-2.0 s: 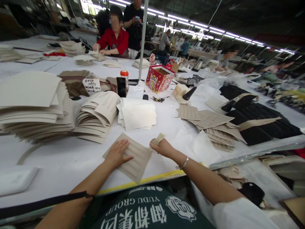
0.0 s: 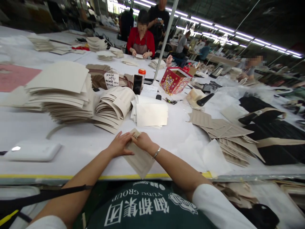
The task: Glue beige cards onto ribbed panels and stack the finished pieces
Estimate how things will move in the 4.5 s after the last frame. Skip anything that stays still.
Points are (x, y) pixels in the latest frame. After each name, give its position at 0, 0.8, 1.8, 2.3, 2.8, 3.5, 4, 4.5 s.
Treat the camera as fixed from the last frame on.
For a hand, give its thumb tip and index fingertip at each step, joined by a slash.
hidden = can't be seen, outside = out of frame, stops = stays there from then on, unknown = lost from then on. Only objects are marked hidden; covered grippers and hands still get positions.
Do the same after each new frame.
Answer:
beige-covered ribbed panel: (138, 155) (138, 154) (138, 155) (139, 153) (141, 153) (144, 146) (144, 144) (146, 145)
flat cream creasing stick: (136, 135) (143, 140) (139, 144) (149, 150) (153, 160) (175, 162) (148, 160) (167, 131)
left hand: (133, 155)/(134, 136) (132, 155)/(134, 137) (130, 158)/(134, 138) (129, 159)/(134, 138) (125, 158)/(135, 138) (132, 155)/(134, 136) (131, 149)/(133, 137) (135, 153)/(135, 140)
right hand: (132, 137)/(131, 137) (138, 145)/(136, 146) (133, 148)/(133, 147) (141, 157)/(140, 160) (146, 164)/(147, 168) (161, 163)/(160, 164) (145, 162)/(144, 161) (163, 134)/(161, 136)

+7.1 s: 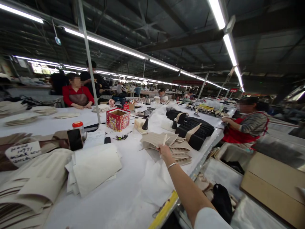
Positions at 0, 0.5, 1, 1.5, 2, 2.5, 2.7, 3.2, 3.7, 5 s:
beige-covered ribbed panel: (153, 141) (138, 145) (135, 151) stops
flat cream creasing stick: (165, 140) (149, 140) (144, 143) (119, 168) (97, 221) outside outside (123, 185) hidden (144, 173)
beige card with white adhesive back: (97, 168) (97, 168) (97, 168) (98, 171) (95, 227) (101, 227) outside outside outside (108, 191)
translucent backing sheet: hidden hidden hidden (99, 171) (96, 226) (102, 226) (100, 228) outside (159, 183) hidden
right hand: (158, 145)/(158, 145) (146, 146)/(146, 146) (148, 149)/(147, 150) (117, 171)/(118, 174) outside outside outside (125, 199)/(125, 199) (171, 171)/(172, 169) (118, 189)/(117, 191)

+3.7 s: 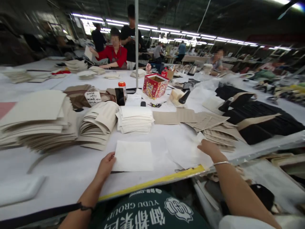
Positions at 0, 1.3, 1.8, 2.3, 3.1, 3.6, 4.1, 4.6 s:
beige card with white adhesive back: (133, 156) (145, 137) (164, 144) (169, 140) (131, 155) (135, 155) (132, 153) (133, 153)
cream ribbed panel: (102, 114) (101, 113) (113, 137) (127, 164) (120, 174) hidden hidden hidden
left hand: (117, 157)/(118, 153) (105, 126)/(111, 124) unknown
right hand: (201, 146)/(202, 145) (153, 139)/(151, 140) (170, 135)/(168, 134) (176, 139)/(171, 138) (155, 137)/(146, 145) (150, 155)/(146, 148) (151, 155)/(150, 154) (153, 158)/(153, 157)

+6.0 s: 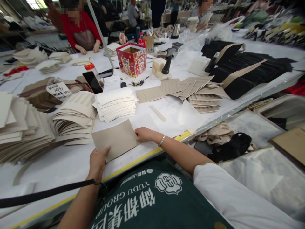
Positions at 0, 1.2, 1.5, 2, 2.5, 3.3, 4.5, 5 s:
left hand: (110, 146)/(106, 143) (107, 155)/(105, 150) (109, 154)/(106, 142) (135, 149)/(139, 144) (138, 143)/(137, 145) (137, 149)/(140, 144) (136, 148)/(141, 142) (136, 145)/(139, 141)
right hand: (140, 139)/(137, 137) (140, 140)/(139, 139) (139, 140)/(138, 139) (135, 134)/(137, 135) (135, 132)/(137, 133) (136, 137)/(135, 136) (136, 133)/(136, 133) (136, 134)/(135, 133)

